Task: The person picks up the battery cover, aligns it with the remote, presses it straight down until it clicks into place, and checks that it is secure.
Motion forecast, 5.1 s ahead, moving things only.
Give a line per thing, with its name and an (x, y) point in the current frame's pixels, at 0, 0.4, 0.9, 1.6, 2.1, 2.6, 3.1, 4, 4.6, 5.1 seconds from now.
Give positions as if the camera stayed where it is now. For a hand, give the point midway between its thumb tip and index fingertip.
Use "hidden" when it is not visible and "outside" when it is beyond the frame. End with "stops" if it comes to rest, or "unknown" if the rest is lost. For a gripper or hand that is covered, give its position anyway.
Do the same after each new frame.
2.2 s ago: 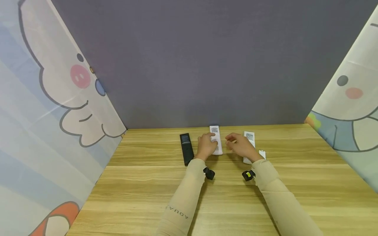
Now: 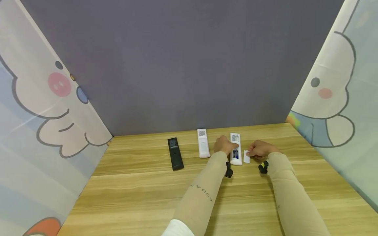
white battery cover: (246, 157) (246, 157) (246, 157) (245, 155) (245, 155) (246, 154) (244, 151) (243, 147) (240, 147) (237, 148)
left hand: (236, 148) (238, 148) (238, 147) (235, 143) (234, 143) (235, 141) (234, 140) stops
right hand: (253, 157) (253, 156) (252, 156) (251, 157) (251, 155) (252, 154) (250, 150) (249, 144) (246, 143) (243, 145)

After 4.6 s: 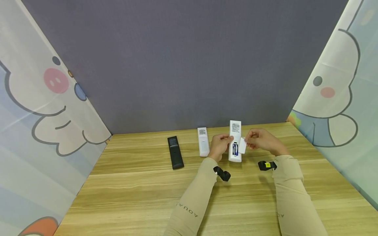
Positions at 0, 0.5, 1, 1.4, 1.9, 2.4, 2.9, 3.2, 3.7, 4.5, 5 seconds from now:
right hand: (248, 143) (245, 144) stops

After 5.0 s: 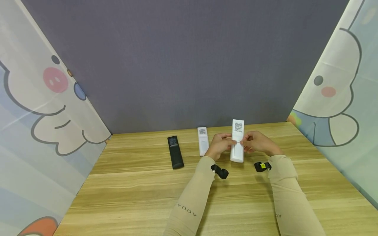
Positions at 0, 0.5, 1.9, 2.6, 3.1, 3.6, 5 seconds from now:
left hand: (238, 140) (238, 140) (236, 142) (235, 147) stops

